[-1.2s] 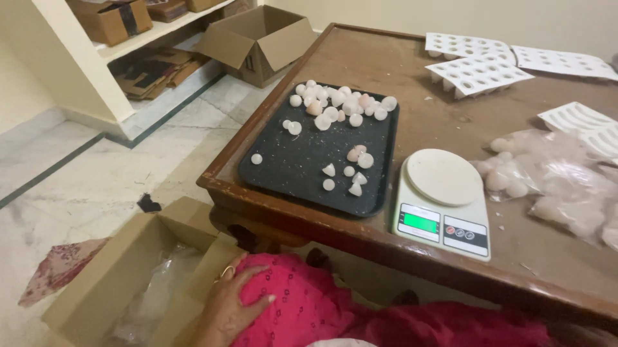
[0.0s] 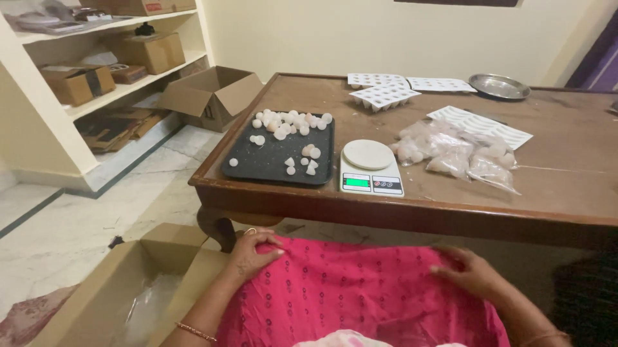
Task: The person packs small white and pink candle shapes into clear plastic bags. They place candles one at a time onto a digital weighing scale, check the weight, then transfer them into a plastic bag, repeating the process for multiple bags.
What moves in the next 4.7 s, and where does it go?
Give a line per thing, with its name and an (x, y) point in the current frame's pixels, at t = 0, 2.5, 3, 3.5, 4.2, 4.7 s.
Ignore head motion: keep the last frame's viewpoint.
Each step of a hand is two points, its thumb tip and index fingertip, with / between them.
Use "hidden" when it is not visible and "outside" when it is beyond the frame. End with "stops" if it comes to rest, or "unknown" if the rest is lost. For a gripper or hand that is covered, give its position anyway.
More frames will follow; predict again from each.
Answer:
clear zip bag: hidden hidden (152, 281) (279, 130) (326, 149) (263, 129)
left hand: (282, 252)/(279, 241) (183, 301)/(176, 306) (140, 273)/(135, 268) (261, 118)/(266, 117) (319, 141)/(293, 111) (264, 130)/(260, 120)

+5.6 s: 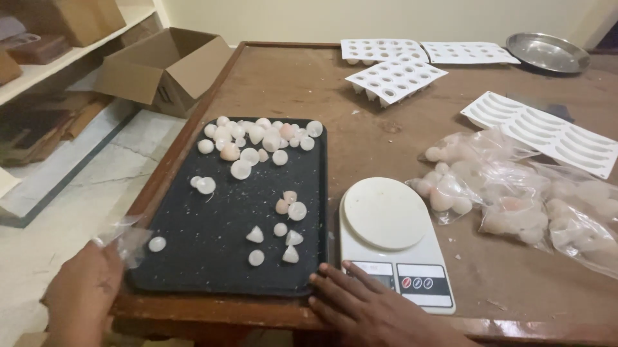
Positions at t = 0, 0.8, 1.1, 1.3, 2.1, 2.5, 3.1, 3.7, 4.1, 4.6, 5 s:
clear zip bag: (126, 241) (127, 240) (125, 237) (127, 242) (132, 223) (169, 174) (208, 184) (222, 171) (142, 175) (133, 180) (137, 179)
large white candle: (271, 141) hidden hidden hidden hidden hidden hidden (308, 160) (275, 157) (249, 172) (281, 197)
white dome candle: (280, 157) (280, 157) (280, 157) (280, 157) (280, 157) (280, 157) (267, 153) (302, 201) stops
large white cone candle: (240, 170) (240, 170) (240, 170) (240, 170) (240, 170) (240, 170) (240, 170) (240, 170) (240, 170) (257, 178) (271, 185)
left hand: (112, 246)/(105, 266) (113, 259)/(112, 264) (116, 254)/(113, 261) (118, 256)/(115, 259) (121, 219)/(121, 224) (166, 167)/(166, 156) (213, 182)/(196, 159) (209, 172)/(213, 168) (135, 177)/(139, 174) (131, 181)/(132, 177) (135, 180)/(141, 179)
right hand: (336, 340)/(313, 294) outside/(307, 310) (335, 297)/(321, 279) (336, 282)/(323, 269) (332, 315)/(316, 295) (344, 263)/(336, 251) (273, 154)/(257, 148) (308, 154)/(301, 151) (280, 163)/(262, 159) (245, 181)/(235, 171) (272, 199)/(266, 191)

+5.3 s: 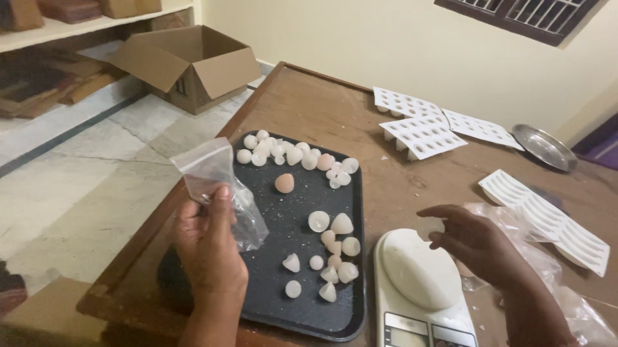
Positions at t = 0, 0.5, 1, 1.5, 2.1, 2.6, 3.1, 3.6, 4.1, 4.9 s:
clear zip bag: (222, 193) (228, 194) (229, 194) (228, 194) (240, 199) (244, 202) (257, 199) (267, 195) stops
large white candle: (432, 229) (415, 259) stops
white dome candle: (348, 272) (348, 272) (346, 276) (440, 242) (432, 255) stops
white dome candle: (351, 247) (351, 247) (351, 247) (351, 247) (346, 243) (385, 260) (445, 259) (455, 281) (459, 271) (461, 261)
small pink candle: (334, 248) (334, 248) (334, 248) (334, 248) (331, 248) (366, 255) (402, 262) (439, 270) (436, 277) (436, 276)
left hand: (222, 190)/(224, 191) (232, 190)/(231, 187) (231, 191)/(232, 192) (230, 192)/(231, 192) (247, 196)/(246, 192) (253, 198)/(253, 194) (259, 200)/(260, 193) (264, 198)/(267, 192) stops
right hand: (428, 238)/(422, 218) (424, 270)/(420, 240) (347, 291)/(338, 268) (440, 255)/(433, 236) (353, 266)/(332, 246) (366, 260)/(354, 245) (451, 266)/(440, 250) (440, 276)/(434, 258) (444, 275)/(446, 256) (462, 275)/(462, 253)

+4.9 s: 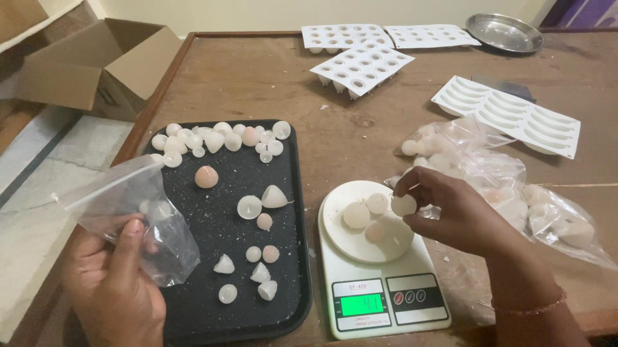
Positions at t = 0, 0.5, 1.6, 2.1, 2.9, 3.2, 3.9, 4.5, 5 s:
clear zip bag: (138, 218) (138, 216) (142, 226) (141, 225) (136, 231) (137, 229) (138, 229) (137, 229) (142, 228)
white dome candle: (404, 204) (397, 221) stops
small white cone candle: (260, 273) (260, 273) hidden (261, 276) hidden hidden hidden (347, 230) (347, 230)
small white cone candle: (267, 290) (267, 290) (268, 295) (272, 299) hidden hidden hidden (363, 244) (363, 244)
right hand: (404, 220)/(400, 197) (397, 235)/(390, 211) (270, 313)/(246, 290) (277, 315)/(258, 298) (368, 260)/(355, 244) (375, 258)/(358, 244) (359, 262)/(345, 252) (227, 323)/(215, 316) (257, 337)/(251, 323)

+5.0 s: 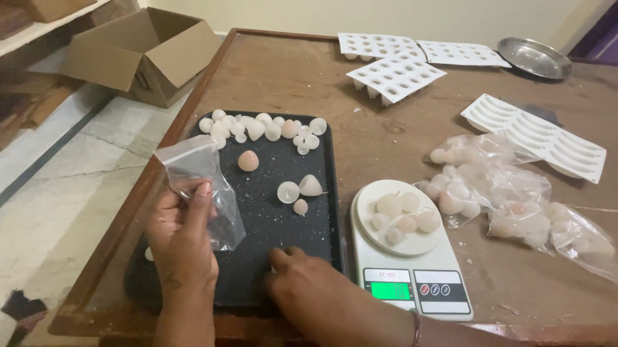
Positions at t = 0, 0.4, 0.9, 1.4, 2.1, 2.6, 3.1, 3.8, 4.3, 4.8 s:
small pink candle: (300, 206) (300, 206) (300, 206) (300, 206) (300, 206) (358, 201) (423, 195) (423, 201) stops
tiny white candle: (288, 232) (288, 232) (288, 232) (288, 232) (303, 229) hidden hidden (433, 173) (433, 177) (416, 189)
right hand: (291, 304)/(285, 292) (296, 292)/(293, 284) (395, 189)/(383, 180) (399, 163)/(389, 173) (314, 233)/(303, 220) (307, 243)/(301, 243) (434, 204)/(433, 193) (439, 179)/(438, 167) (433, 179)/(427, 165) (418, 190)/(412, 175)

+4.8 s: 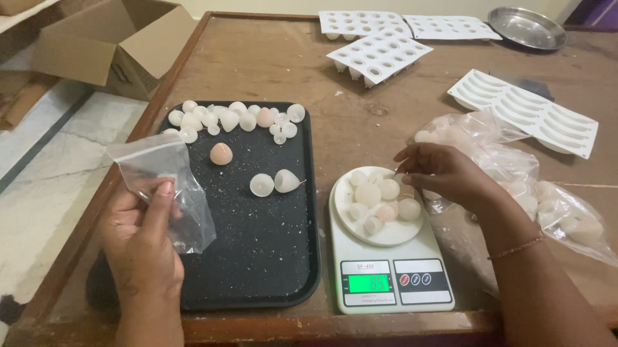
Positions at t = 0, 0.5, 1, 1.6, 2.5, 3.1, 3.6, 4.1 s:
clear zip bag: (166, 191) (166, 193) (165, 191) (170, 192) (167, 200) (176, 194) (175, 194) outside
large white cone candle: (262, 185) (262, 185) (262, 185) (262, 185) (304, 203) (447, 163) (434, 157) (421, 151)
left hand: (170, 187)/(167, 181) (169, 189)/(166, 183) (170, 188)/(166, 181) (173, 188)/(170, 180) (172, 191)/(171, 188) (178, 193)/(176, 183) (178, 193)/(174, 185) outside
right hand: (404, 179)/(397, 163) (409, 161)/(404, 159) (419, 145)/(416, 143) (400, 152)/(397, 145) (295, 221)/(282, 208) (419, 175)/(418, 161) (416, 165)/(422, 163) (403, 165)/(406, 146)

